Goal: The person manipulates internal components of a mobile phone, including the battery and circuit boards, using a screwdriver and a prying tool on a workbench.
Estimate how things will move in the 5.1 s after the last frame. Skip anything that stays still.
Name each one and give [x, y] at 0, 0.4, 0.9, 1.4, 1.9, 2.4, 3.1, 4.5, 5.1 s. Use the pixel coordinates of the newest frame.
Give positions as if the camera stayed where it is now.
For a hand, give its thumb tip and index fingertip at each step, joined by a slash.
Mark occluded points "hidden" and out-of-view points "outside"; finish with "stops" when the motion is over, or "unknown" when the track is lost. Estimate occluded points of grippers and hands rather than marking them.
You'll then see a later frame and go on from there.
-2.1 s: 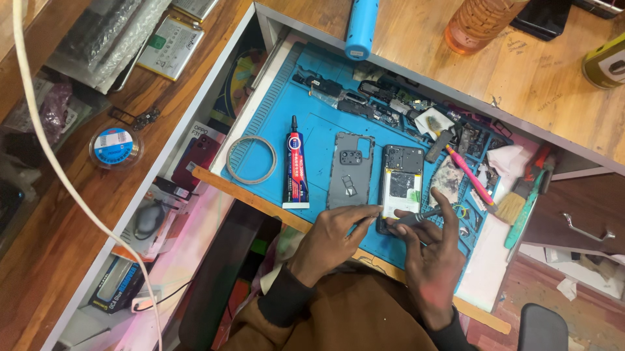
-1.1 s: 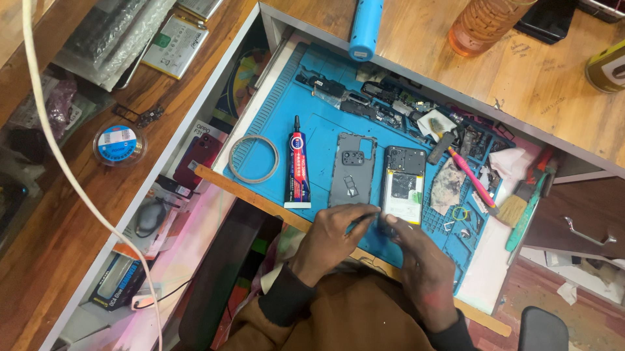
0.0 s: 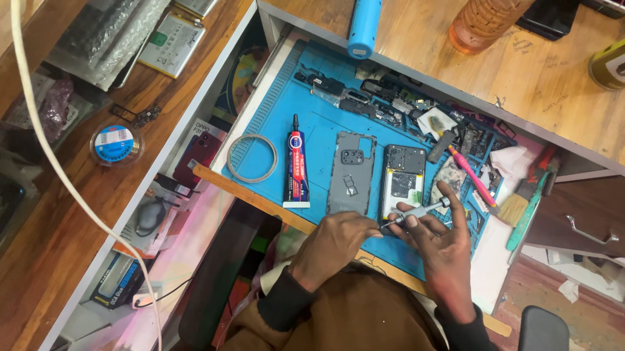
small gray screwdriver: [416, 213] [419, 213] [420, 215] [423, 219] [407, 226] [403, 234] [405, 232] [410, 215] [409, 210]
left hand: [379, 234]/[373, 228] [380, 230]/[380, 223] [378, 231]/[378, 224] [374, 227]/[375, 218] [373, 216]/[365, 211] [370, 214]/[363, 213] [369, 217]/[364, 213] [364, 221]/[366, 215] [368, 223]/[367, 216]
right hand: [412, 221]/[439, 184] [411, 222]/[444, 187] [413, 220]/[450, 187] [416, 226]/[459, 190] [408, 235]/[434, 201] [406, 238]/[400, 214] [399, 246]/[385, 223] [409, 219]/[444, 182] [405, 217]/[439, 181]

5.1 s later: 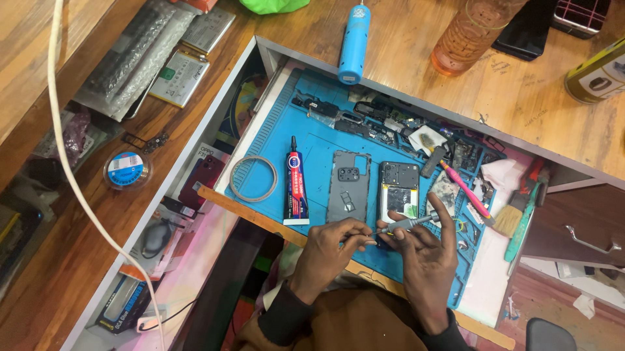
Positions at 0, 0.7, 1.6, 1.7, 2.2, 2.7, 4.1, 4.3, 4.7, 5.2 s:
small gray screwdriver: [404, 224] [412, 226] [399, 228] [394, 230] [392, 237] [391, 235] hidden hidden [439, 214] [439, 214]
gray phone back cover: [348, 188] [348, 188] [348, 188] [348, 188] [348, 188] [348, 188] [348, 188] [348, 188] [348, 188] [355, 206]
black camera lens cover: [348, 175] [348, 175] [348, 175] [348, 175] [348, 175] [348, 174] [319, 199] [310, 195] [305, 195] hidden
SIM card tray: [347, 201] [347, 201] [347, 201] [347, 201] [347, 201] [347, 201] [347, 201] [347, 201] [339, 207] [377, 179]
left hand: [367, 238]/[366, 231] [365, 233]/[367, 207] [367, 231]/[357, 232] [368, 231]/[356, 233] [370, 237]/[357, 240] [347, 189]/[345, 168] [326, 203]/[322, 190] [317, 198]/[313, 193] [316, 199]/[311, 185] [364, 205]/[323, 180]
right hand: [401, 231]/[432, 195] [409, 232]/[440, 199] [404, 236]/[412, 204] [402, 238]/[404, 207] [403, 243]/[392, 225] [400, 245]/[388, 219] [426, 210]/[439, 187] [394, 199]/[404, 191] [344, 211]/[351, 205] [384, 184]/[382, 177]

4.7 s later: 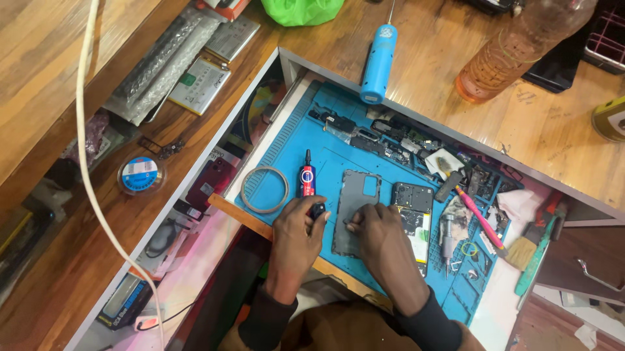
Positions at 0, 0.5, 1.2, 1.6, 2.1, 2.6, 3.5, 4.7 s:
gray phone back cover: [354, 212] [367, 227] [357, 252] [373, 214] [384, 208] [383, 207] [386, 210] [384, 201]
SIM card tray: [351, 225] [392, 203] [417, 181] stops
blue electric glue remover tool: [379, 64] [379, 64] [393, 68] [451, 280] [423, 314] [429, 311] [436, 313] [427, 335]
left hand: [328, 214]/[323, 200] [376, 223]/[335, 195] [326, 197]/[365, 178] [353, 177]/[381, 165] [360, 170]/[395, 172] [361, 168]/[402, 179] [367, 167]/[406, 180] [351, 166]/[392, 177]
right hand: [355, 227]/[362, 222] [398, 205]/[396, 197] [369, 55]/[402, 55] [430, 264]/[424, 247] [408, 311]/[403, 287] [414, 314]/[408, 280] [422, 314]/[409, 276] [413, 346]/[403, 306]

